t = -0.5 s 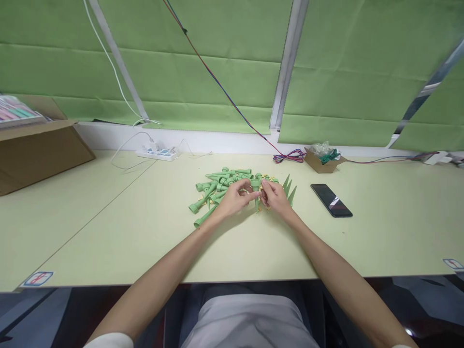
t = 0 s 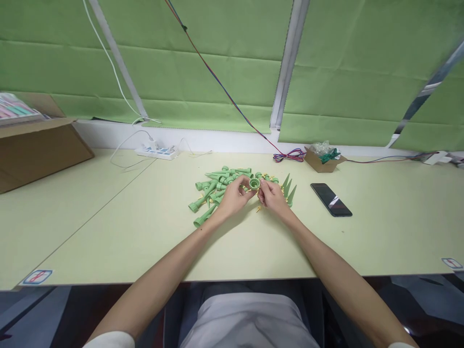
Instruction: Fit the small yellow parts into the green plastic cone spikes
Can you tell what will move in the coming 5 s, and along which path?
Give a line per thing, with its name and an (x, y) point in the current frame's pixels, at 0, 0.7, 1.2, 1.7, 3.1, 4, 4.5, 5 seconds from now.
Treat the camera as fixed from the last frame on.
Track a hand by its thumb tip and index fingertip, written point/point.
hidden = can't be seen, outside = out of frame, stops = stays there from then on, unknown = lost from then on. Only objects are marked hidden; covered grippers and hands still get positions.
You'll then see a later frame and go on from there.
left hand: (257, 191)/(250, 188) (257, 180)/(253, 190) (260, 187)/(252, 192) (257, 189)/(258, 188) (257, 195)/(258, 193) (258, 180)/(257, 195) (261, 188)/(251, 197) (259, 191)/(260, 189)

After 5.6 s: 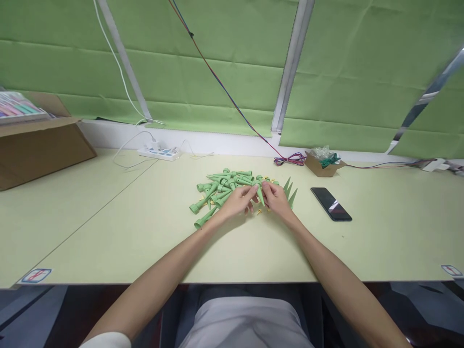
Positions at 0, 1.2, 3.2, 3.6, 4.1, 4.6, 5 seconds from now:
left hand: (261, 185)/(257, 199) (256, 196)/(263, 191) (259, 197)/(259, 200) (258, 193)/(254, 192) (261, 185)/(258, 201) (263, 201)/(257, 198) (255, 196)/(257, 190)

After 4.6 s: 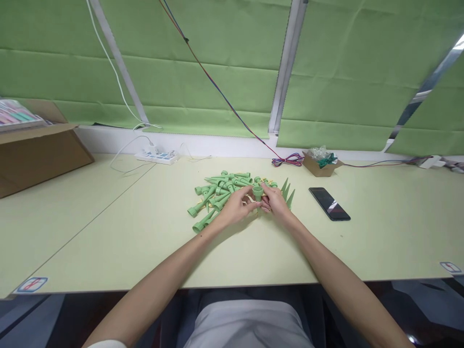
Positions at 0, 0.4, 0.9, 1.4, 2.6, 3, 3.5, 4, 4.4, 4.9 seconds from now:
green cone spike: (257, 193) (258, 192) (258, 197) (257, 194) (253, 189) (253, 191) (253, 190) (253, 190) (248, 199) (244, 206)
left hand: (262, 202)/(256, 199) (253, 198)/(255, 192) (260, 190)/(257, 198) (260, 194)/(255, 202) (256, 193)/(253, 202) (255, 196)/(253, 204) (254, 195)/(253, 204) (253, 196)/(252, 202) (248, 202)/(244, 204) (251, 197)/(243, 205)
right hand: (261, 179)/(269, 200) (260, 177)/(268, 198) (259, 183)/(265, 202) (257, 184)/(267, 201) (246, 196)/(259, 206) (245, 198)/(256, 208) (245, 198)/(255, 208) (244, 197)/(257, 207) (260, 183)/(266, 198) (255, 193)/(263, 202)

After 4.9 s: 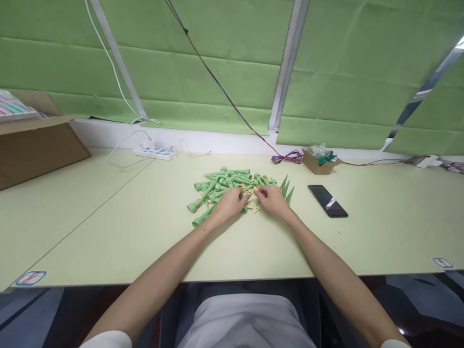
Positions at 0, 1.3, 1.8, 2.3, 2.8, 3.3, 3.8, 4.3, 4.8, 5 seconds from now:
small yellow piece: hidden (256, 210) (255, 210) (252, 192) (254, 188) stops
left hand: (250, 194)/(242, 202) (240, 186)/(244, 188) (243, 189)/(247, 191) (249, 189)/(251, 192) (253, 191)/(255, 191) (251, 186)/(250, 193) (246, 186)/(247, 190) (247, 200)/(251, 201) stops
right hand: (254, 190)/(262, 199) (253, 204)/(258, 206) (254, 212)/(259, 211) (253, 194)/(258, 199) (252, 187)/(256, 194) stops

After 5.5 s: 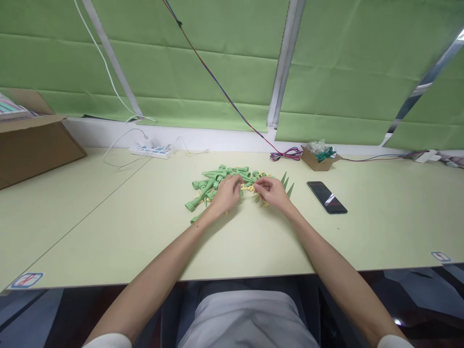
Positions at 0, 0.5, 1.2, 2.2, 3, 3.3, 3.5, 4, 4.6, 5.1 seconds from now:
left hand: (238, 185)/(244, 185) (239, 184)/(245, 185) (244, 185)/(249, 185) (249, 187)/(246, 194) stops
right hand: (252, 185)/(255, 188) (252, 188)/(254, 189) (251, 189)/(253, 190) (248, 192)/(250, 193) (248, 192)/(249, 194) (247, 191)/(249, 192) (247, 191)/(249, 191) (248, 189)/(252, 193) (248, 187)/(256, 198) (249, 190)/(251, 192)

